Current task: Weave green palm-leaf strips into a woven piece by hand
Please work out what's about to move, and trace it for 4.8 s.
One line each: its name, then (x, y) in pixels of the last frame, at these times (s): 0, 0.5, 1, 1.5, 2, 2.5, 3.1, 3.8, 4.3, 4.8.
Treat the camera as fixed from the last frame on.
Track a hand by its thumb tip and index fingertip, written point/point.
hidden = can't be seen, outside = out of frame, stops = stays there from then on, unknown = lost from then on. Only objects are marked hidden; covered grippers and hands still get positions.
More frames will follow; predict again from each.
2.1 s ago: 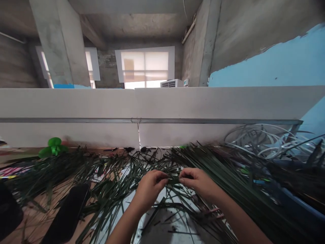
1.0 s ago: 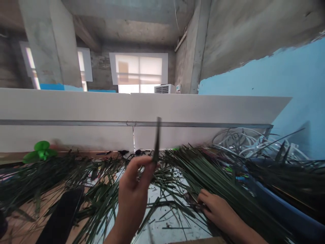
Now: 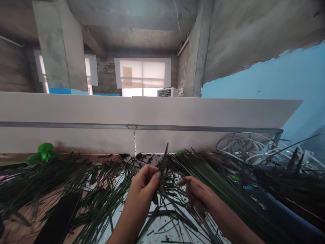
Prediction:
green palm-leaf strip: (161, 174) (171, 182) (177, 190) (177, 191) (177, 192) (177, 191) (179, 194) (187, 207) (195, 204) (184, 188)
left hand: (164, 172)/(161, 178) (172, 183)/(170, 188) (177, 190)/(175, 194) (178, 191)/(175, 195) (178, 194)/(175, 198) (175, 194)/(176, 191) (184, 197)/(177, 196) (191, 220)/(185, 214) (189, 230)/(186, 219) (181, 205)/(176, 203)
right hand: (188, 181)/(179, 185) (183, 185)/(181, 193) (180, 188)/(181, 198) (179, 189)/(181, 200) (178, 191)/(178, 198) (179, 188)/(181, 197) (180, 191)/(184, 195) (195, 177)/(199, 178) (209, 168)/(212, 172) (192, 178)/(193, 176)

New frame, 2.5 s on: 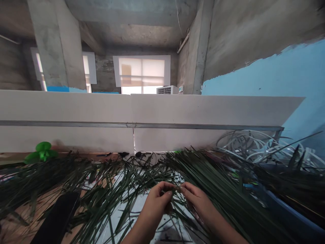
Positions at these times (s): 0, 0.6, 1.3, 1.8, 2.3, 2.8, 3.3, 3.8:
green palm-leaf strip: (176, 189) (179, 193) (187, 206) (195, 202) (184, 186) (181, 186) stops
left hand: (175, 193)/(175, 189) (184, 196)/(177, 195) (191, 219)/(185, 213) (189, 229)/(186, 219) (181, 204)/(175, 201) (180, 195)/(174, 200) (180, 194)/(174, 200) (178, 197)/(176, 204)
right hand: (179, 187)/(181, 196) (180, 189)/(184, 194) (195, 175)/(199, 176) (209, 166)/(212, 170) (192, 176)/(192, 175) (178, 194)/(179, 195) stops

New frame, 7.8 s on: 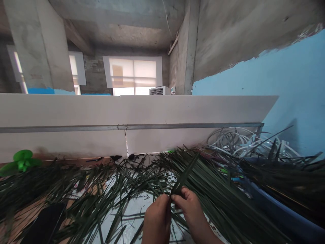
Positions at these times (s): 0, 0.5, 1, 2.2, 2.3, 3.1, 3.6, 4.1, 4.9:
green palm-leaf strip: (176, 188) (172, 188) (168, 190) (170, 191) (170, 192) (172, 193) (172, 193) (172, 193) (174, 194)
left hand: (168, 202)/(172, 210) (166, 196)/(166, 204) (165, 194)/(166, 203) (167, 196)/(168, 205) (166, 197)/(167, 205) (165, 205)/(170, 210) (166, 196)/(167, 204) (165, 198)/(167, 204) (165, 201)/(169, 205)

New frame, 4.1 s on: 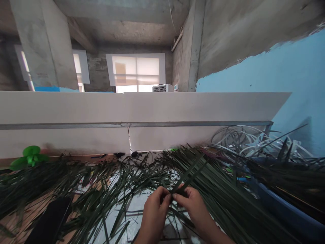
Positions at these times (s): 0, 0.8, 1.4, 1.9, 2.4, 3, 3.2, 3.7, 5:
green palm-leaf strip: (176, 190) (178, 191) (178, 189) (182, 189) (187, 187) (182, 187) (171, 189) (172, 188) (173, 191)
left hand: (169, 195)/(170, 201) (169, 199)/(172, 203) (170, 197)/(172, 202) (173, 200)/(175, 204) (175, 200)/(176, 206) (172, 195)/(170, 203) (171, 192)/(167, 200) stops
right hand: (173, 195)/(173, 195) (173, 196)/(172, 195) (174, 194)/(172, 191) (186, 180)/(186, 180) (199, 169)/(202, 172) (205, 162)/(207, 162) (190, 168)/(192, 165) (172, 191)/(171, 191) (174, 186)/(175, 189)

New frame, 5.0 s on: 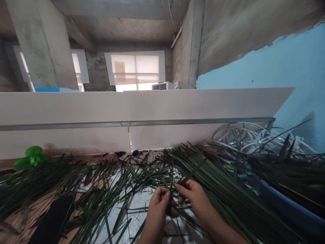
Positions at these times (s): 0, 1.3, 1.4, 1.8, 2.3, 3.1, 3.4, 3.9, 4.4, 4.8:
left hand: (172, 189)/(169, 196) (172, 192)/(168, 197) (172, 192)/(168, 197) (171, 191)/(168, 196) (170, 190)/(167, 196) (172, 200)/(176, 196) (172, 191)/(169, 194) (171, 192)/(170, 194) (171, 192)/(171, 194) (174, 193)/(172, 194)
right hand: (174, 184)/(175, 187) (172, 194)/(175, 197) (172, 194)/(175, 197) (171, 194)/(174, 199) (170, 194)/(171, 199) (175, 190)/(178, 195) (177, 183)/(177, 185) (173, 187)/(175, 189) (176, 187)/(174, 186) (175, 187)/(174, 183)

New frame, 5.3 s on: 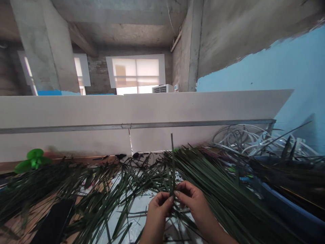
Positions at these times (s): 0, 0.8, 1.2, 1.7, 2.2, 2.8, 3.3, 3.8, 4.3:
green palm-leaf strip: (173, 191) (177, 193) (179, 192) (176, 189) (175, 190) (173, 190) stops
left hand: (176, 196)/(173, 200) (179, 199)/(176, 199) (183, 199)/(181, 195) (180, 195)/(174, 197) (181, 197)/(173, 195) (178, 197)/(174, 198) (178, 199)/(172, 199) (178, 198)/(171, 198) (175, 197)/(170, 197)
right hand: (175, 193)/(176, 192) (181, 188)/(176, 185) (179, 188)/(178, 188) (176, 189)/(177, 188) (175, 190)/(176, 189) (176, 187)/(174, 189) (175, 192)/(175, 193) stops

